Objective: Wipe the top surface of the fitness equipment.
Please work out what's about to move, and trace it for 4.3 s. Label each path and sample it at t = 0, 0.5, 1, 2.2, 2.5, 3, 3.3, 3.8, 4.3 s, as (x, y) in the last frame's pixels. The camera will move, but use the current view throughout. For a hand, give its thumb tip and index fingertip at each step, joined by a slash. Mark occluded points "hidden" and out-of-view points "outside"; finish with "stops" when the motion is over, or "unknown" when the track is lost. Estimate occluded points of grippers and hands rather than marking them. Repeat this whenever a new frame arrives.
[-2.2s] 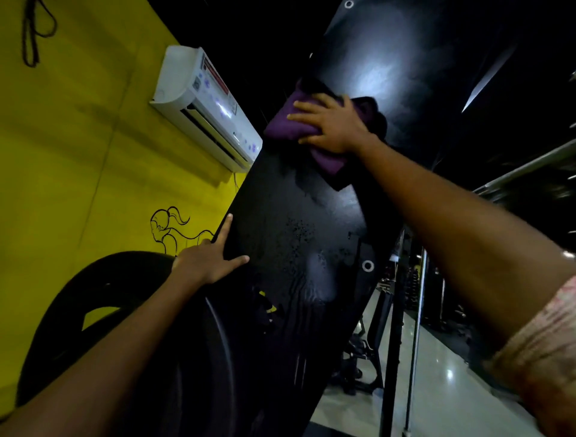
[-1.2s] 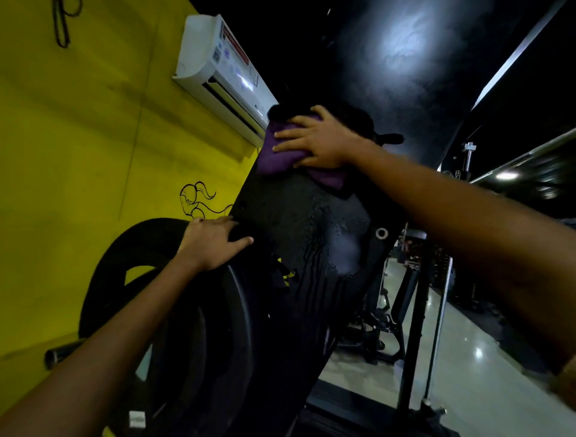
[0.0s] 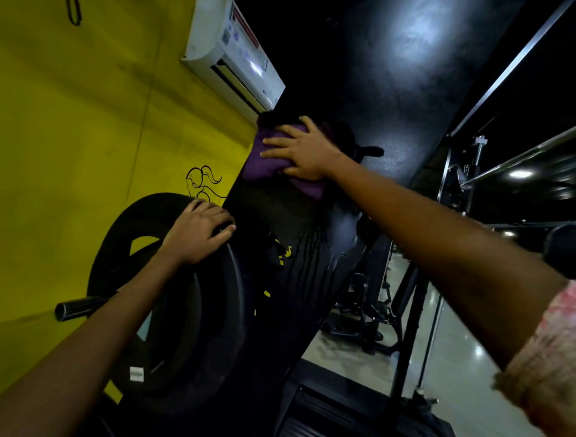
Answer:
purple cleaning cloth: (286, 159) (277, 200) (281, 226) (324, 228) (345, 185) (351, 183) (305, 238) (303, 239) (317, 249)
left hand: (234, 226)/(230, 226) (233, 225)/(230, 225) (229, 226)/(231, 222) (247, 250)/(233, 229) (246, 250)/(234, 229) (246, 249)/(234, 229) (246, 249)/(234, 230) (256, 273)/(234, 236) (260, 290)/(234, 236)
right hand: (281, 172)/(261, 154) (274, 213)/(249, 200) (277, 237)/(251, 222) (333, 248)/(308, 233) (342, 213)/(326, 186) (350, 202)/(330, 180) (319, 270)/(306, 254) (321, 278)/(301, 254) (327, 278)/(308, 254)

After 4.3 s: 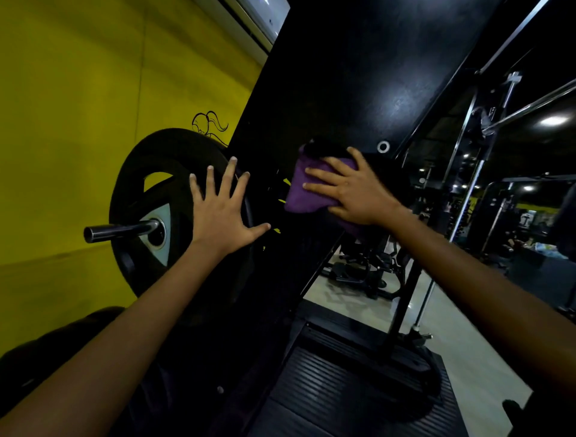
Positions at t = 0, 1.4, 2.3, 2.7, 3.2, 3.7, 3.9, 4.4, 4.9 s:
purple cleaning cloth: (324, 186) (268, 162) (296, 227) (296, 239) (294, 243) (280, 287) (277, 290) (273, 304) (240, 325)
left hand: (269, 222)/(242, 171) (266, 246)/(246, 191) (262, 256)/(241, 209) (256, 278)/(226, 257) (240, 301)/(215, 266) (181, 381)/(163, 347) (159, 413)/(139, 376) (170, 392)/(136, 368) (170, 395)/(147, 367)
right hand: (333, 212)/(315, 191) (260, 176)/(244, 150) (305, 252)/(286, 224) (303, 264)/(286, 238) (295, 267)/(287, 239) (273, 296)/(269, 275) (264, 296)/(265, 273) (255, 305)/(257, 281) (230, 331)/(226, 308)

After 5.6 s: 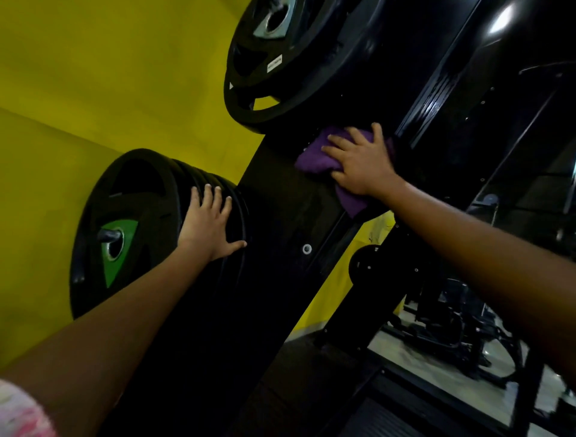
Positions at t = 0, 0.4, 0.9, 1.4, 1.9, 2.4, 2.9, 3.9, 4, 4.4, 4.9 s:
purple cleaning cloth: (342, 167) (329, 194) (314, 212) (288, 180) (266, 168) (267, 217) (323, 208) (292, 275) (299, 265) (280, 286) (284, 281)
left hand: (247, 238)/(228, 188) (238, 239)/(225, 187) (233, 240)/(219, 186) (232, 239)/(215, 186) (232, 236)/(215, 184) (230, 239)/(215, 187) (224, 242)/(208, 186) (199, 258)/(190, 211) (188, 278)/(181, 229) (179, 324)/(178, 270) outside
right hand: (329, 171)/(323, 143) (324, 198)/(307, 176) (310, 221)/(290, 202) (285, 188)/(278, 163) (266, 171)/(261, 147) (257, 224)/(247, 205) (318, 217)/(298, 196) (282, 280)/(267, 257) (293, 271)/(278, 246) (271, 294)/(258, 270) (273, 292)/(263, 262)

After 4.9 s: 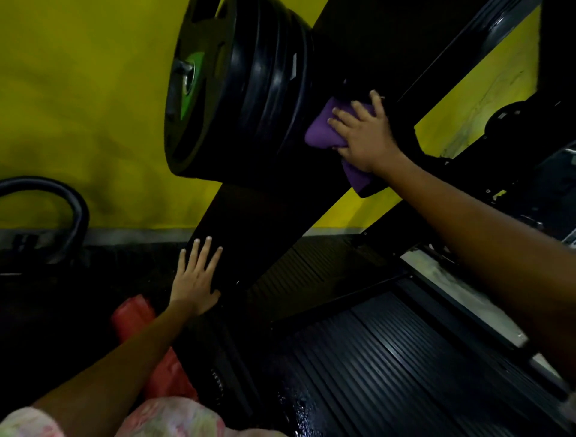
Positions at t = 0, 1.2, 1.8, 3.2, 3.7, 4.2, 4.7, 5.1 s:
purple cleaning cloth: (347, 140) (305, 189) (281, 213) (241, 259) (231, 244) (230, 204) (215, 222) (221, 274)
left hand: (211, 304)/(214, 250) (191, 351)/(180, 333) (188, 359)/(180, 340) (186, 337)/(185, 339) (187, 336)/(184, 344) (189, 335)/(186, 343) stops
right hand: (333, 147)/(329, 117) (292, 195)/(287, 173) (274, 217)/(263, 201) (242, 266)/(228, 253) (231, 252)/(221, 237) (229, 206)/(223, 188) (217, 231)/(209, 217) (228, 283)/(214, 271)

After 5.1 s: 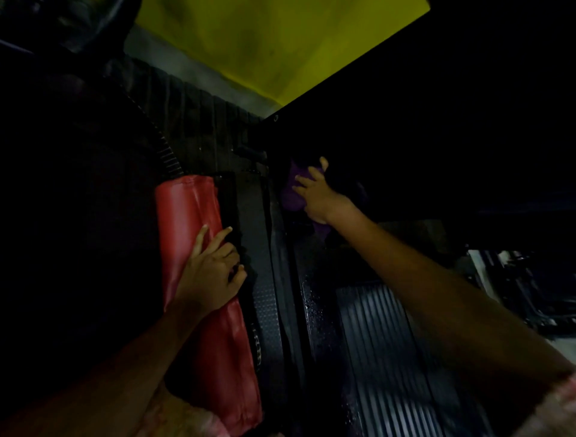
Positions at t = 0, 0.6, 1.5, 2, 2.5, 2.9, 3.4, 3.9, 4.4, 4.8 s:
purple cleaning cloth: (304, 194) (315, 128) (343, 192) (504, 196) outside hidden hidden hidden outside outside
left hand: (241, 264)/(235, 266) (242, 264)/(235, 266) (240, 265)/(234, 264) (254, 264)/(245, 229) outside unknown
right hand: (310, 212)/(296, 185) (306, 146)/(308, 108) (340, 202)/(330, 172) (495, 209)/(488, 156) outside unknown

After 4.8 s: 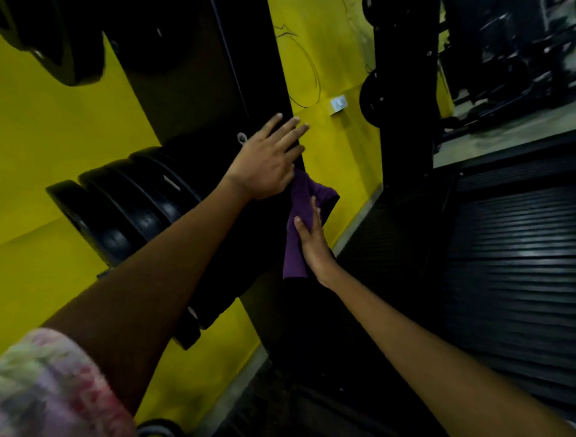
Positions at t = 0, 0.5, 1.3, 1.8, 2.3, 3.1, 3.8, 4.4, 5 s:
purple cleaning cloth: (304, 221) (319, 270) (318, 279) (340, 343) (341, 334) (324, 302) (342, 344) (313, 271) (314, 281)
left hand: (293, 168)/(291, 149) (304, 176)/(295, 158) (312, 233)/(309, 213) (313, 234)/(312, 220) (313, 234)/(313, 220) (313, 234)/(313, 221) (312, 234)/(311, 222) (311, 233)/(308, 223) (299, 194)/(301, 163)
right hand: (292, 217)/(309, 196) (312, 264)/(328, 257) (314, 274)/(327, 263) (334, 327)/(339, 336) (336, 320)/(345, 329) (321, 294)/(336, 290) (341, 334)/(346, 343) (315, 267)/(329, 263) (309, 274)/(325, 262)

